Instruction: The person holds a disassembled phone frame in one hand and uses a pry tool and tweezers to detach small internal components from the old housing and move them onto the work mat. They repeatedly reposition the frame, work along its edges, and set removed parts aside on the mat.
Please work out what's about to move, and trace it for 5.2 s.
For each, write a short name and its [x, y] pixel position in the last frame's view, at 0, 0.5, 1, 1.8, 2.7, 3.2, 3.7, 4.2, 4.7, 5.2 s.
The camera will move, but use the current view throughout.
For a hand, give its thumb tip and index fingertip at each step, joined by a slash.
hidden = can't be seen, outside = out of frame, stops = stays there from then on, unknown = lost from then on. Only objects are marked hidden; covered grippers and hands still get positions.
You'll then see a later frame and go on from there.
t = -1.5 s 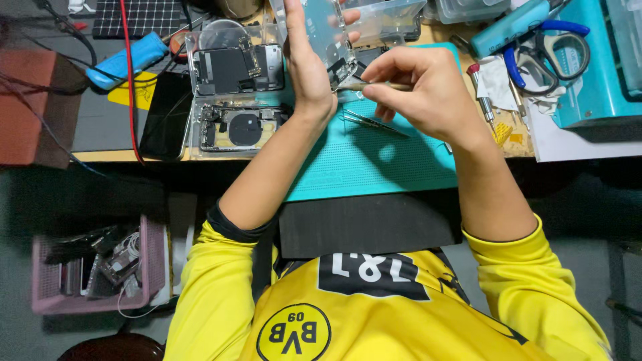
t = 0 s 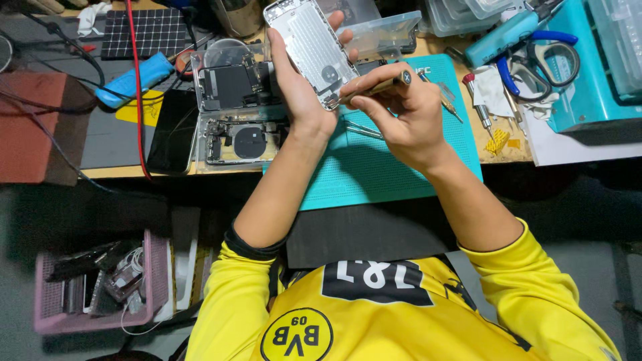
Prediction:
silver phone housing: [311, 52] [305, 51] [276, 52] [313, 55] [305, 54] [319, 55] [327, 57] stops
brass screwdriver: [373, 89] [401, 65] [356, 51] [422, 88] hidden hidden hidden hidden hidden hidden
curved metal tweezers: [367, 132] [367, 132] [367, 132] [367, 132] [403, 82] [376, 86] [368, 99] stops
left hand: [264, 26]/outside [255, 26]/outside [225, 37]/outside [277, 34]/[320, 10] [263, 33]/[313, 7] [279, 32]/[333, 14] [288, 33]/[345, 21] stops
right hand: [356, 102]/[362, 83] [375, 70]/[380, 58] [333, 33]/[340, 25] [402, 101]/[414, 87] [398, 92]/[404, 81] [375, 92]/[375, 81] [364, 107]/[367, 94] [363, 112]/[365, 100] [366, 108]/[369, 96] [367, 110]/[369, 96]

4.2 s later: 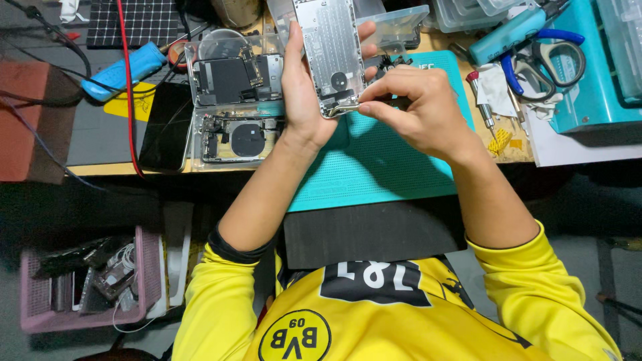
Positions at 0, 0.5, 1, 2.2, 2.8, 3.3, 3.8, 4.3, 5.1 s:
silver phone housing: [330, 52] [330, 52] [331, 53] [338, 52] [261, 49] [275, 49] [334, 47] [341, 47] [315, 42]
curved metal tweezers: [371, 103] [374, 101] [374, 102] [373, 104] [370, 78] [371, 72] [381, 100] [367, 107] [338, 108]
left hand: [288, 25]/[350, 13] [289, 26]/[349, 16] [289, 27]/[351, 16] [298, 24]/[361, 21] [220, 36]/[267, 3] [238, 37]/[284, 6] [293, 16]/[358, 11] [300, 17]/[365, 16] [294, 29]/[328, 13]
right hand: [364, 109]/[366, 97] [368, 105]/[371, 92] [368, 107]/[370, 93] [366, 106]/[370, 97] [365, 68]/[370, 61] [364, 67]/[368, 52] [379, 104]/[382, 92] [363, 111]/[366, 100] [358, 122]/[347, 112]

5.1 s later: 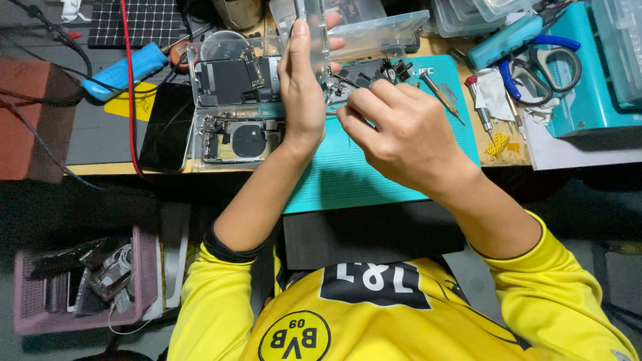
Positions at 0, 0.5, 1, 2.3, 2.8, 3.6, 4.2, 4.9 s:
silver phone housing: [316, 45] [314, 45] [314, 45] [272, 55] [255, 56] [297, 49] [311, 52] [278, 48]
curved metal tweezers: [339, 110] [335, 113] hidden [349, 127] [344, 86] [381, 86] [388, 86] [377, 133]
small black phone component: hidden hidden [339, 147] [328, 142] [330, 89] hidden hidden hidden
left hand: [296, 31]/[329, 17] [285, 30]/[325, 14] [282, 28]/[324, 11] [227, 39]/[278, 11] [214, 42]/[256, 9] [252, 24]/[316, 5] [266, 27]/[332, 15] [243, 35]/[290, 11]
right hand: [358, 124]/[347, 114] [358, 119]/[349, 111] [358, 115]/[348, 106] [351, 128]/[353, 122] [334, 81]/[337, 74] [377, 92]/[378, 83] [381, 89]/[387, 82] [375, 120]/[381, 112]

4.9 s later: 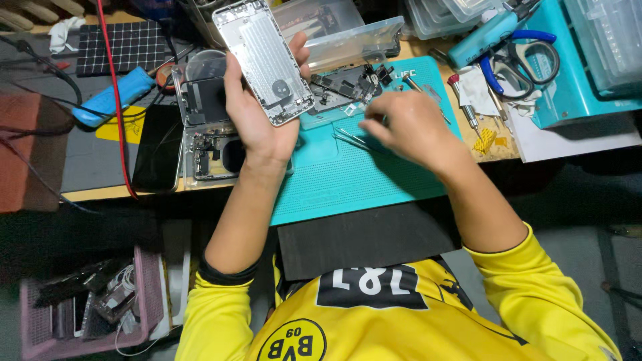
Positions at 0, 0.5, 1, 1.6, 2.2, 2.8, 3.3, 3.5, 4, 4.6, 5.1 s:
silver phone housing: [263, 62] [288, 66] [307, 66] [288, 62] [284, 61] [291, 64] [290, 65] [291, 65] [307, 59] [326, 55] [314, 56]
brass screwdriver: [415, 86] [419, 87] [424, 87] [353, 116] [354, 124] [350, 124] [349, 125] [350, 125] [347, 128] [346, 129] [341, 131]
left hand: [227, 53]/[271, 26] [257, 60]/[302, 39] [278, 60]/[322, 41] [258, 61]/[300, 38] [245, 54]/[294, 23] [250, 56]/[306, 38] [253, 62]/[311, 43] [253, 63]/[310, 43] [292, 81]/[319, 48] [329, 107]/[318, 44] [314, 92]/[325, 54]
right hand: [364, 125]/[370, 116] [392, 107]/[408, 100] [424, 56]/[432, 64] [370, 107]/[372, 97] [354, 130]/[347, 120] [344, 125]/[339, 115] [343, 126]/[338, 118] [343, 127]/[338, 115] [340, 127]/[338, 124] [337, 132]/[340, 124] [341, 130]/[338, 130]

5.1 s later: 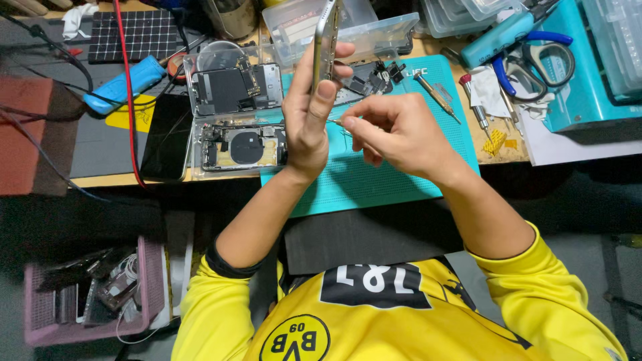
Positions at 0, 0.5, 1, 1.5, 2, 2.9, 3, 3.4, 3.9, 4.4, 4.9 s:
silver phone housing: [326, 50] [319, 50] [315, 51] [311, 51] [312, 51] [309, 52] [306, 53] [295, 56] [285, 56] [280, 55] [254, 59]
brass screwdriver: [351, 125] [361, 123] [362, 124] [362, 123] [362, 123] [361, 122] [360, 122] [366, 119] [396, 90] [382, 87] [337, 61]
left hand: [325, 87]/[336, 49] [314, 78]/[337, 54] [309, 76]/[334, 54] [305, 72]/[331, 50] [301, 71]/[329, 50] [294, 71]/[324, 46] [287, 69]/[324, 47] [266, 56]/[315, 37] [250, 48]/[302, 31] [245, 50]/[297, 33] [221, 59]/[271, 32]
right hand: [350, 126]/[346, 127] [347, 125]/[344, 120] [349, 128]/[343, 118] [349, 123]/[341, 115] [348, 124]/[340, 117] [349, 126]/[339, 116] [350, 126]/[338, 114] [356, 124]/[344, 111] [398, 97]/[386, 81] [371, 82]/[353, 67] [326, 67]/[323, 52]

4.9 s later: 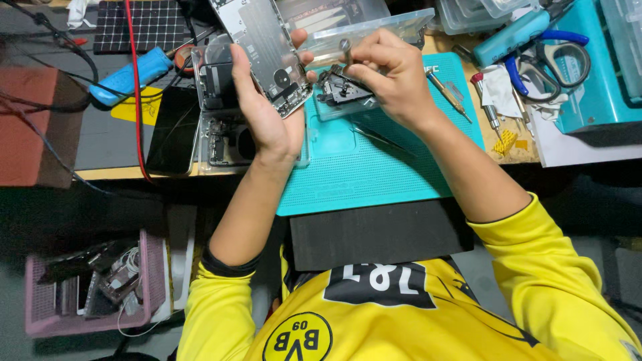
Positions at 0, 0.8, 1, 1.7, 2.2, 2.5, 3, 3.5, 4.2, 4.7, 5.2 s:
silver phone housing: [263, 52] [275, 49] [292, 50] [321, 53] [316, 51] [311, 52] [302, 50] stops
brass screwdriver: [347, 56] [384, 35] [434, 46] hidden hidden hidden hidden hidden hidden hidden hidden
curved metal tweezers: [383, 139] [383, 139] [383, 139] [383, 139] [395, 104] [389, 97] [367, 100] [365, 101] [365, 101] [368, 98] [364, 103]
left hand: [229, 51]/[280, 25] [240, 47]/[290, 21] [257, 39]/[309, 20] [278, 35]/[350, 29] [277, 35]/[343, 29] [268, 44]/[333, 25] [261, 49]/[320, 16] [258, 52]/[320, 24] [260, 49]/[321, 19] [263, 45]/[320, 16] [261, 51]/[319, 21]
right hand: [336, 62]/[334, 47] [365, 48]/[370, 41] [417, 60]/[431, 58] [403, 109]/[412, 102] [399, 115]/[404, 103] [386, 107]/[384, 95] [371, 102]/[373, 108] stops

